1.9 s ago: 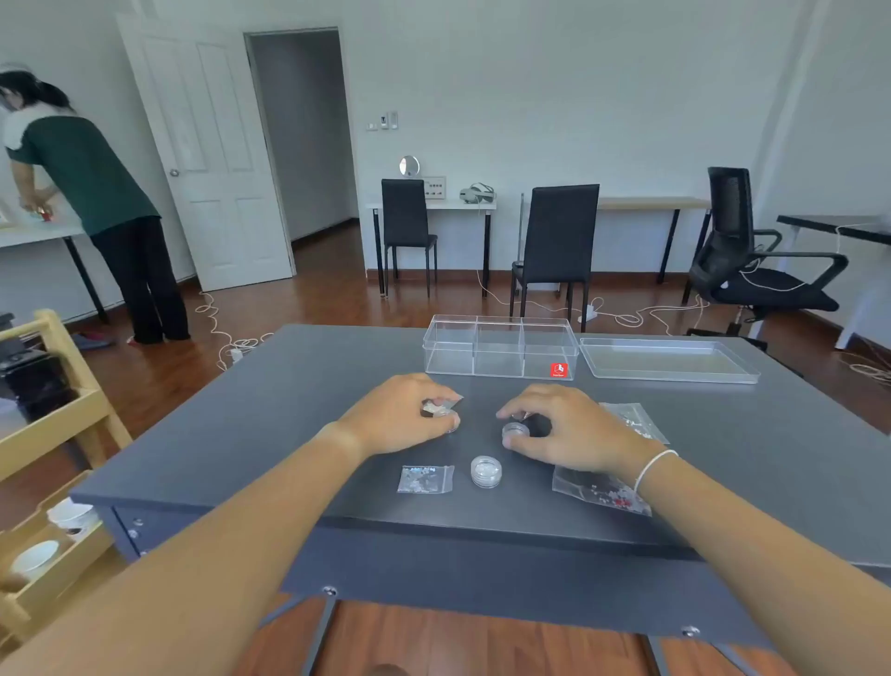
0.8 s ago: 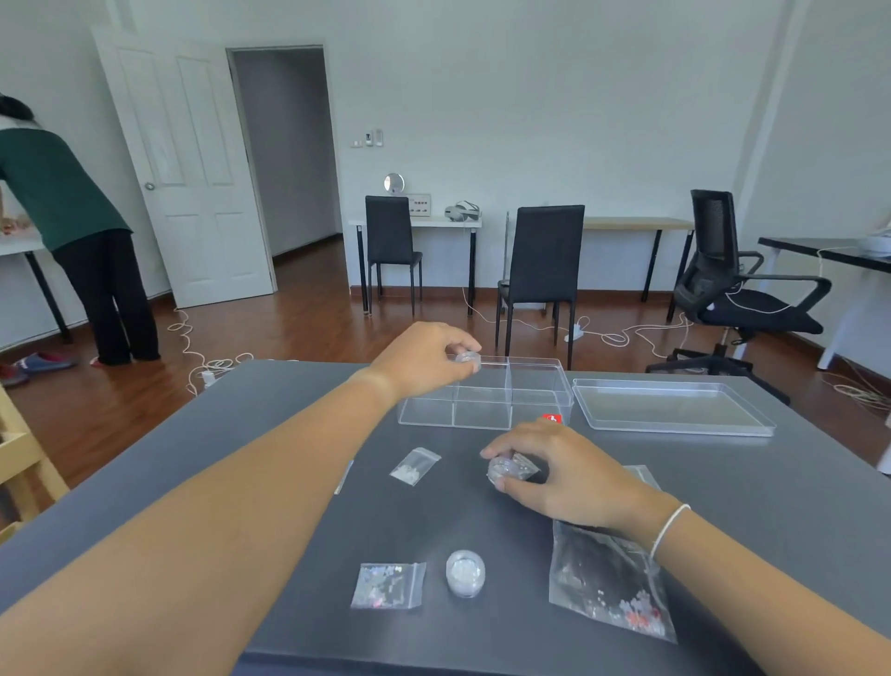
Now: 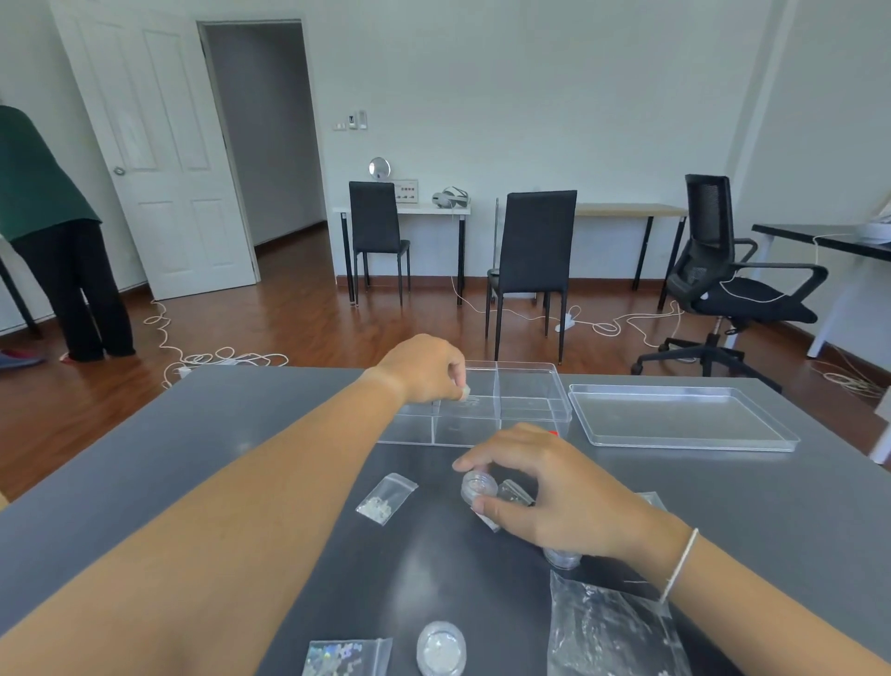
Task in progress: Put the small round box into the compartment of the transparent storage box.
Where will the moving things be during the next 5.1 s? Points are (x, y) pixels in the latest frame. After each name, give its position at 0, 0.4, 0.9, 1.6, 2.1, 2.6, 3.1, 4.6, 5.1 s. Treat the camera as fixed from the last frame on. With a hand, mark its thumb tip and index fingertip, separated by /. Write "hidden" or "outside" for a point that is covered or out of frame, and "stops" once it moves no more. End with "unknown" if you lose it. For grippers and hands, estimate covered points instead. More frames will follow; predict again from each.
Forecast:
small round clear jar: (479, 486) (478, 490) (485, 416) (479, 380) (473, 395) stops
small round clear jar: (441, 648) (441, 648) (441, 648) (441, 648) (441, 648) (441, 648) (441, 648) (442, 649) (442, 626)
left hand: (470, 393)/(460, 391) (467, 399)/(459, 395) (402, 372)/(408, 357) (378, 411)/(385, 394) (375, 410)/(384, 393) (374, 410)/(384, 392) (373, 409)/(382, 390) outside/(477, 647) (452, 650)/(469, 618)
right hand: (472, 498)/(449, 468) (470, 500)/(450, 470) (476, 428)/(463, 403) (470, 384)/(479, 381) (468, 395)/(480, 391) (483, 390)/(482, 387) (491, 365)/(499, 391) (551, 550)/(535, 528) (550, 547)/(533, 527)

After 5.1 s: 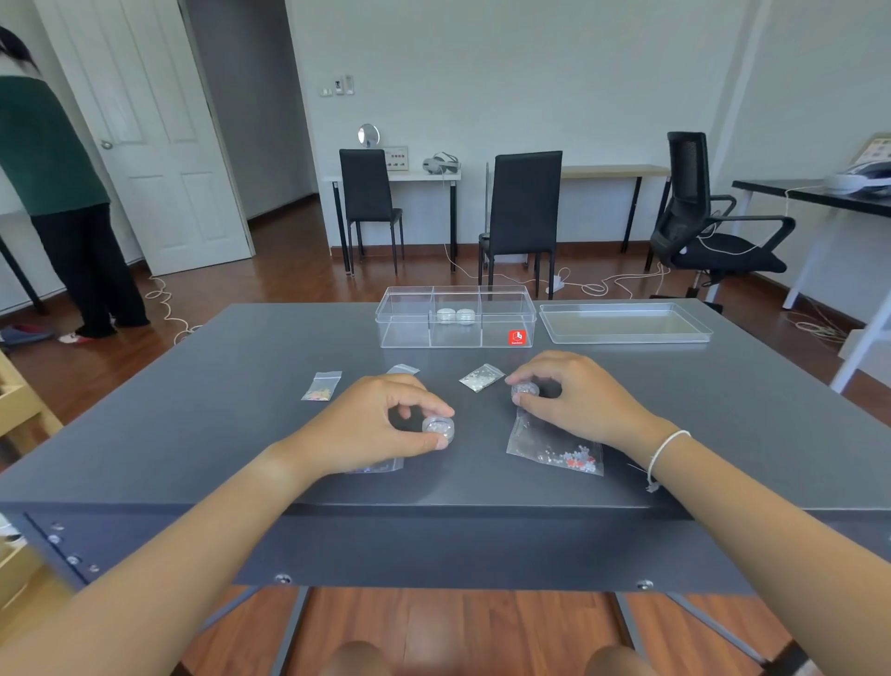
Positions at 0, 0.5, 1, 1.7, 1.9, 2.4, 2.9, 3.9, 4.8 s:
small round clear jar: (439, 428) (433, 323) (445, 295) (445, 322) stops
small round clear jar: (525, 392) (509, 366) (498, 341) (495, 344) (496, 345) (486, 307) (463, 314) (469, 329) hidden
left hand: (446, 439)/(456, 418) (444, 327)/(449, 311) (452, 295)/(452, 291) (454, 324)/(455, 320) (450, 323)/(454, 321) (409, 290)/(414, 288) (384, 317)/(390, 308) (382, 316)/(388, 306) (344, 336)/(352, 324)
right hand: (514, 393)/(503, 384) (497, 368)/(488, 358) (485, 339)/(480, 329) (483, 339)/(479, 327) (484, 341)/(481, 330) (474, 305)/(472, 298) (456, 310)/(459, 308) (462, 319)/(456, 326) (418, 342)/(418, 344)

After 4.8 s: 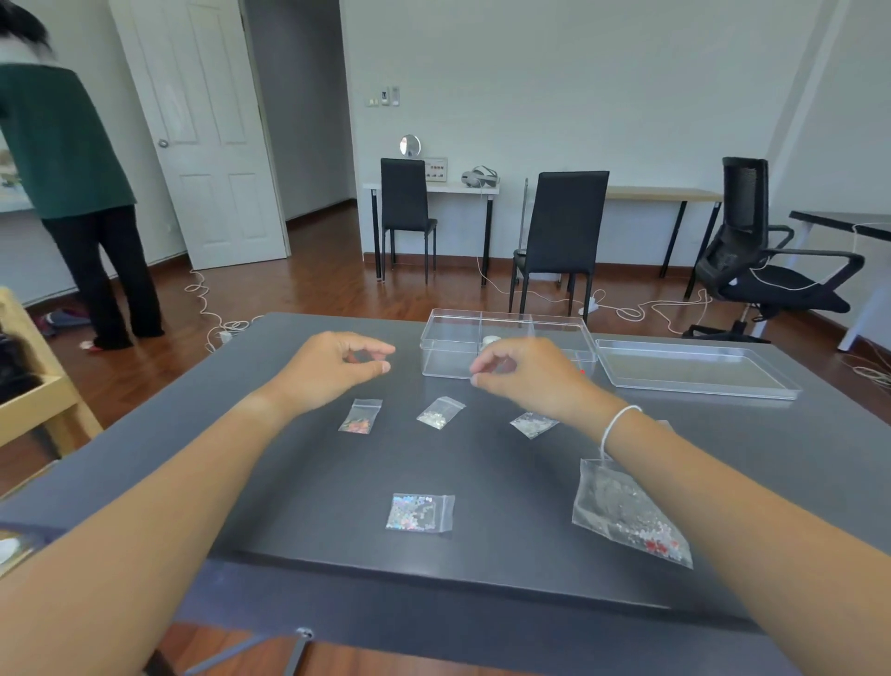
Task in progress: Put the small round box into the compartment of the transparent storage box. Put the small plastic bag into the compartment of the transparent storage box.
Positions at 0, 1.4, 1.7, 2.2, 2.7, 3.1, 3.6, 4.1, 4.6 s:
small bag of orange sequins: (361, 415) (415, 319) (440, 305) (445, 334) (441, 356) (442, 364) (442, 364) hidden hidden
small bag of white sequins: (440, 413) (467, 373) (489, 342) (495, 321) (482, 321) (470, 307) (446, 336) (441, 362) (441, 362)
left hand: (389, 362)/(399, 350) (407, 300)/(412, 301) (433, 286)/(441, 289) (440, 313)/(451, 319) (440, 330)/(452, 338) (435, 327)/(448, 328) (425, 342)/(434, 334) (423, 342)/(430, 333) (431, 372)/(443, 363)
right hand: (470, 377)/(470, 380) (468, 368)/(463, 346) (490, 336)/(490, 321) (496, 325)/(503, 313) (493, 321)/(495, 316) (487, 303)/(483, 299) (457, 323)/(451, 323) (472, 327)/(459, 338) (504, 343)/(496, 345)

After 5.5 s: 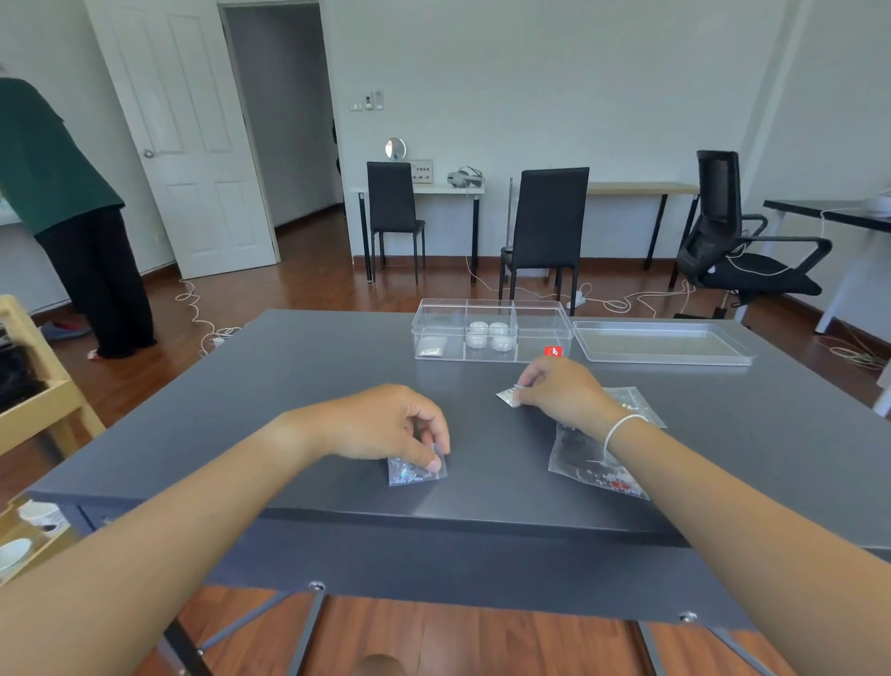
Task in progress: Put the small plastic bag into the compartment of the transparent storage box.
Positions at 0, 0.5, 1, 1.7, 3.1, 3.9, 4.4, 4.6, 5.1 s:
small bag of iridescent sequins: (416, 468) (421, 347) (436, 307) (437, 343) (430, 345) hidden hidden hidden hidden
small bag of silver sequins: (510, 396) (510, 388) (480, 344) (472, 326) (444, 338) (451, 342) stops
left hand: (444, 467)/(448, 457) (436, 329)/(441, 325) (431, 292)/(437, 289) (438, 320)/(446, 322) (419, 323)/(421, 314) (451, 327)/(458, 315) (560, 404)/(571, 388) (582, 437)/(591, 410) (581, 442)/(593, 423)
right hand: (512, 392)/(517, 391) (511, 369)/(501, 366) (489, 326)/(477, 323) (481, 311)/(472, 305) (451, 317)/(439, 323) (531, 334)/(516, 334) (604, 374)/(590, 373) (619, 393)/(604, 384) (615, 400)/(608, 379)

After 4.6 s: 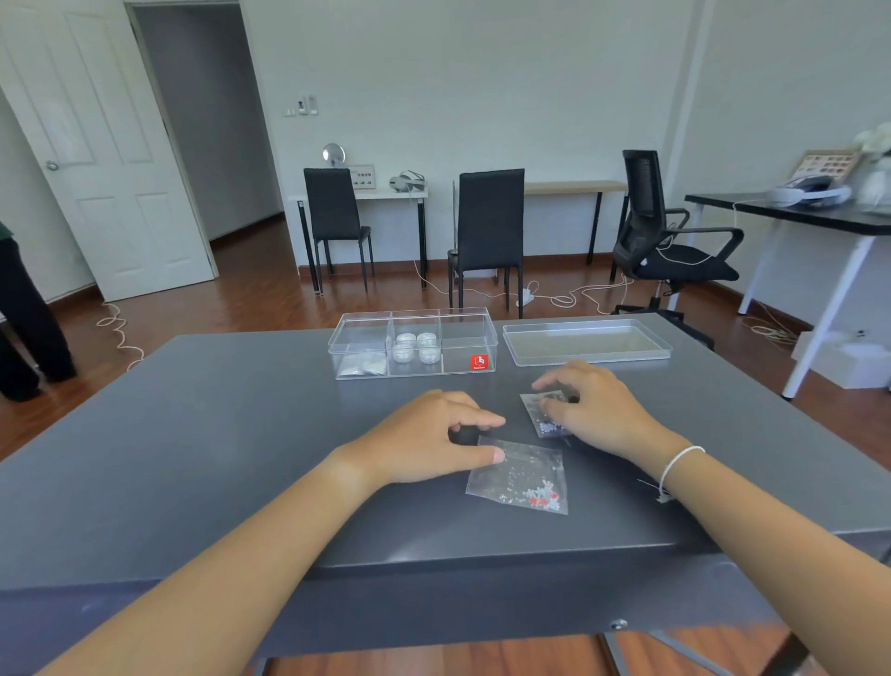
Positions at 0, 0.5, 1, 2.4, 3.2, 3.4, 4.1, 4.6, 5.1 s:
large bag of red and white charms: (519, 475) (517, 470) (493, 464) (467, 326) (468, 337) stops
medium bag of pale purple charms: (547, 414) (549, 415) (548, 410) (543, 402) (543, 402) (544, 403) (511, 340) (465, 301) (468, 319)
left hand: (502, 452)/(512, 421) (502, 456)/(514, 435) (489, 429)/(495, 430) (452, 296)/(463, 304) (452, 310)/(458, 304) (452, 298)/(451, 298) (348, 337)/(352, 333) (338, 349)/(345, 341) (332, 349)/(341, 338)
right hand: (542, 399)/(528, 391) (539, 407)/(533, 385) (545, 391)/(529, 375) (534, 382)/(527, 363) (534, 382)/(527, 363) (536, 383)/(531, 362) (519, 324)/(511, 312) (482, 282)/(478, 276) (489, 305)/(479, 301)

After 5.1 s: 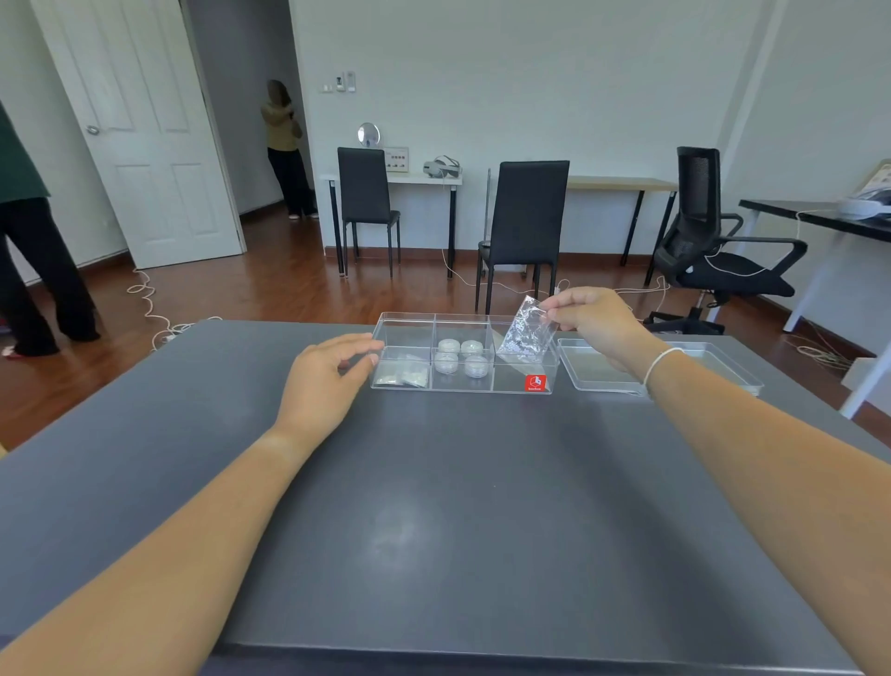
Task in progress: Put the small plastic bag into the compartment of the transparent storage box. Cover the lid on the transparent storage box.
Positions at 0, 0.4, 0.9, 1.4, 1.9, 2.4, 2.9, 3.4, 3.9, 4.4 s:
clear rectangular storage box lid: (654, 367) (654, 367) (654, 367) (654, 367) (654, 367) (673, 371) (691, 372) (693, 304) (561, 257) (479, 275)
left hand: (371, 355)/(381, 342) (372, 354)/(382, 341) (369, 354)/(379, 340) (375, 332)/(386, 314) (618, 380)/(626, 359) (604, 388)/(588, 383) (608, 381)/(610, 382) (604, 288)/(609, 274) (457, 207)/(467, 192) (369, 225)/(369, 194)
right hand: (551, 317)/(538, 311) (534, 327)/(523, 328) (537, 323)/(526, 325) (631, 342)/(617, 340) (751, 390)/(734, 379) (751, 396)/(742, 387) (784, 388)/(771, 385) (791, 317)/(784, 314) (679, 282)/(677, 263) (594, 269)/(590, 258)

